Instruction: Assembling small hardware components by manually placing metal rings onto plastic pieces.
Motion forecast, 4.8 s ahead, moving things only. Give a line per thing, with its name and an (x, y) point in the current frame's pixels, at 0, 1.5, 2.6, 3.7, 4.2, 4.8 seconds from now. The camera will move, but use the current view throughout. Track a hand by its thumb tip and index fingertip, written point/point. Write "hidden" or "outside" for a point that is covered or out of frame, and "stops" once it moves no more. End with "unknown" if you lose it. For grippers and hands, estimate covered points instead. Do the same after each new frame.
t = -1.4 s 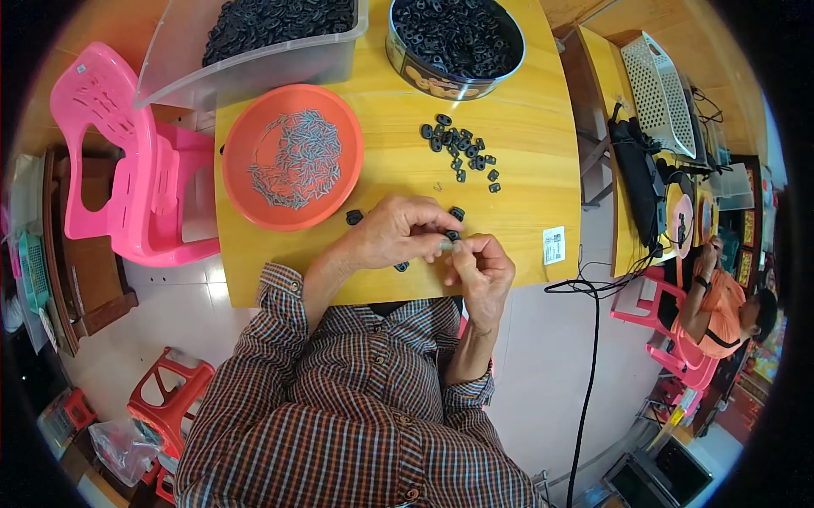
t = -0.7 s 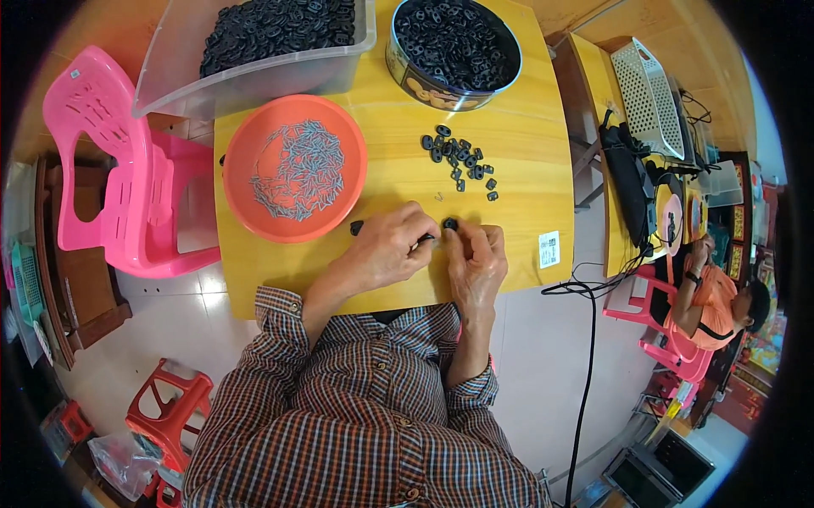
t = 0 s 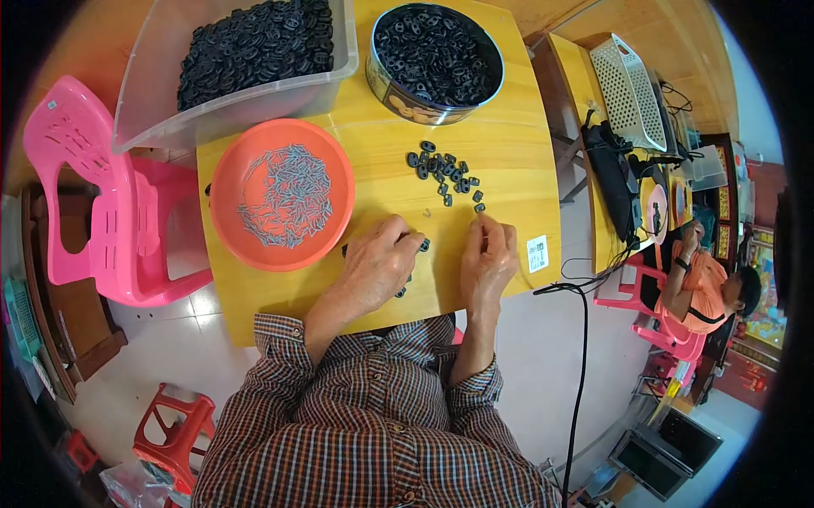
small black plastic insert: (480, 208) (439, 243) (459, 229) stops
small metal ring: (426, 213) (426, 213) hidden (449, 236) stops
left hand: (412, 252)/(418, 239) (420, 241)/(419, 236) (419, 220)/(418, 217) (440, 239)/(439, 238) (439, 244)/(444, 238) (437, 237)/(441, 233)
right hand: (478, 227)/(480, 219) (445, 248)/(443, 252) (462, 235)/(457, 240) stops

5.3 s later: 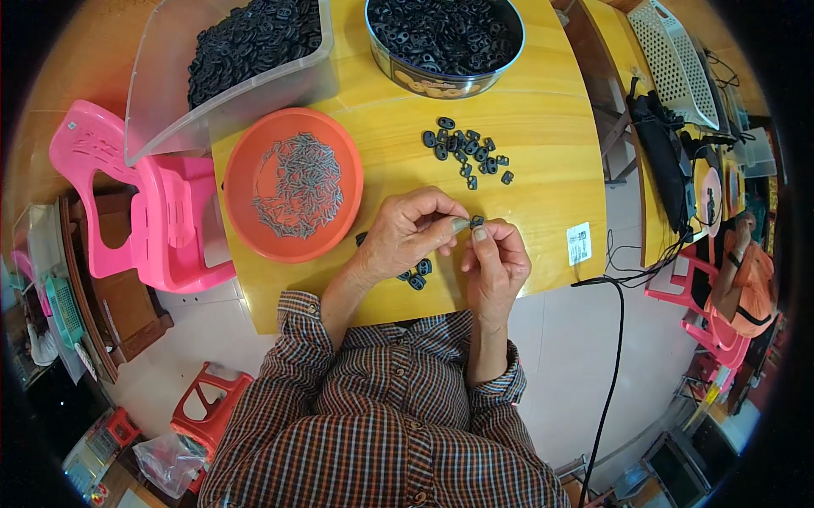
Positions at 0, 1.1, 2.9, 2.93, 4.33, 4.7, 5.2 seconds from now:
black oval plastic frame: (440, 151) (440, 151) (446, 185) (448, 186) (460, 201) (464, 205) (466, 210)
left hand: (456, 223)/(461, 220) (447, 224)/(451, 225) (444, 189)/(450, 170) (446, 193)/(453, 175) (455, 213)/(465, 187) (457, 220)/(471, 191) (455, 223)/(475, 196)

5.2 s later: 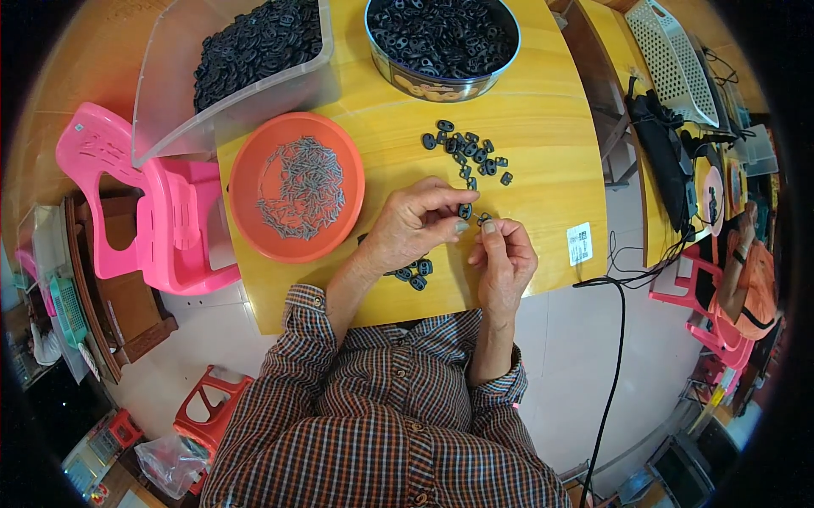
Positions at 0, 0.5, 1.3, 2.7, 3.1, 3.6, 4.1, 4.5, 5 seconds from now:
small black plastic insert: (486, 218) (483, 219) hidden (470, 226) (470, 232) (469, 245) (451, 238) (412, 236) hidden
black oval plastic frame: (466, 211) (467, 215) (468, 220) (465, 226) (466, 233) (466, 243) (449, 238) (411, 236) (418, 214)
left hand: (456, 224)/(475, 197) (457, 228)/(477, 201) (456, 230)/(478, 204) (452, 232)/(478, 214) (454, 238)/(477, 220) (457, 248)/(478, 235) (441, 249)/(457, 231) (411, 246)/(415, 226) (418, 227)/(411, 213)

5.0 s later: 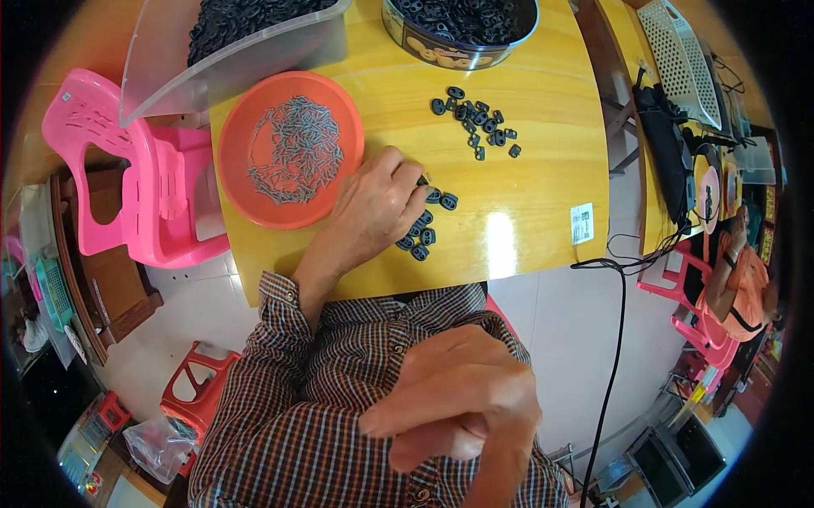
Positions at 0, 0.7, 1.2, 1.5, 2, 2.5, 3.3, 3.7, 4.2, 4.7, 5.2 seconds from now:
small black plastic insert: (480, 154) (480, 154) (480, 154) (480, 154) (480, 154) (483, 152) (473, 172) (466, 180) stops
left hand: (420, 195)/(414, 180) (405, 183)/(412, 165) (412, 185)/(416, 172) (432, 186)/(440, 176) (447, 191)/(448, 184) (444, 176)/(444, 174) (445, 176)/(449, 176) stops
right hand: (385, 458)/(383, 447) (442, 183)/(444, 180) (436, 179)/(443, 184) (453, 185)/(453, 190) (472, 187)/(466, 194) (488, 163)/(493, 158) (476, 179)/(480, 181) (473, 185)/(467, 189) (470, 186)/(467, 192) (464, 186)/(461, 190) (467, 190)/(465, 197)

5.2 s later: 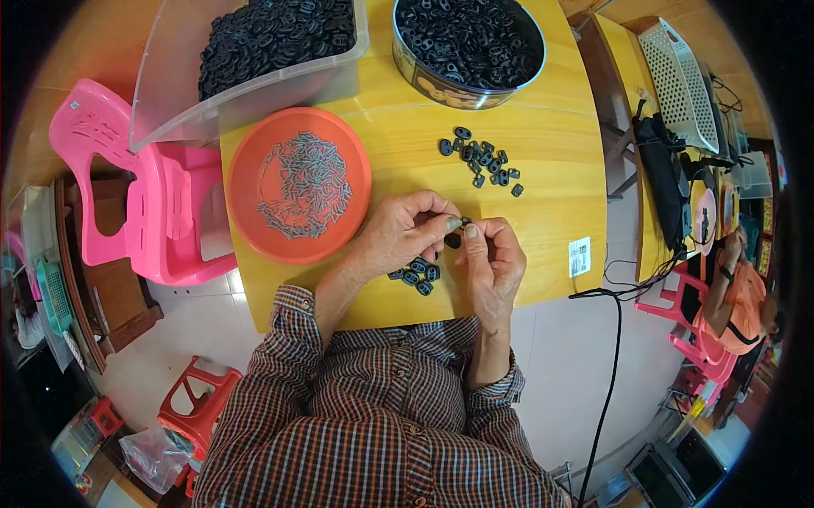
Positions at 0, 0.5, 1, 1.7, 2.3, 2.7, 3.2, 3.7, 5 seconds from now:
small black plastic insert: (466, 222) (474, 217) (485, 216) (484, 216) (482, 216) (487, 216) (489, 216) hidden (485, 214)
small metal ring: (462, 224) (468, 220) (478, 217) (477, 219) (476, 219) (481, 220) hidden hidden (479, 217)
black oval plastic frame: (445, 147) (445, 147) (445, 149) (446, 178) (461, 211) (464, 224) (441, 252) (321, 280) hidden
left hand: (452, 218)/(455, 219) (453, 212)/(462, 209) (431, 170)/(438, 150) (442, 186)/(449, 167) (447, 216)/(462, 201) (453, 229)/(469, 216) (437, 257)/(447, 245) (329, 282)/(330, 272) (273, 244)/(269, 233)
right hand: (471, 228)/(469, 234) (482, 221)/(475, 227) (493, 222)/(484, 223) (490, 221)/(482, 224) (490, 221)/(483, 224) (493, 221)/(487, 223) (499, 219)/(493, 225) unknown

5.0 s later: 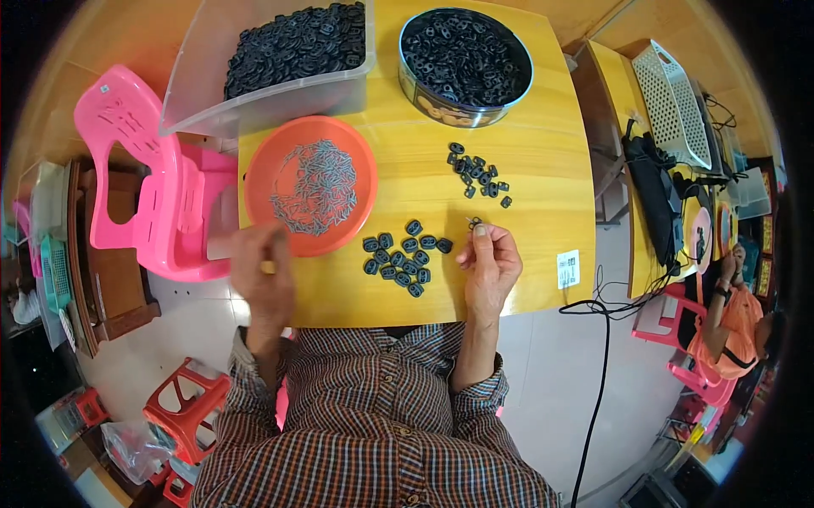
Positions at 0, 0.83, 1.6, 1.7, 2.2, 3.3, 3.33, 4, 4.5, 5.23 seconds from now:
small black plastic insert: (476, 222) (476, 224) (478, 225) (478, 225) (482, 225) (481, 227) (481, 227) (492, 230) stops
small metal ring: (471, 226) (470, 227) (473, 228) (473, 228) (477, 229) (476, 230) (476, 230) (486, 231) stops
black oval plastic frame: (459, 166) (459, 180) (455, 207) (457, 209) (459, 214) (462, 218) (462, 218) (463, 224) stops
left hand: (280, 235)/(278, 223) (443, 186)/(453, 175) (448, 198)/(459, 195) (449, 202)/(461, 196) (452, 220)/(462, 207) (454, 227)/(469, 208) (454, 227)/(470, 208) (455, 229)/(465, 217) (455, 228)/(464, 214) (457, 218)/(467, 217)

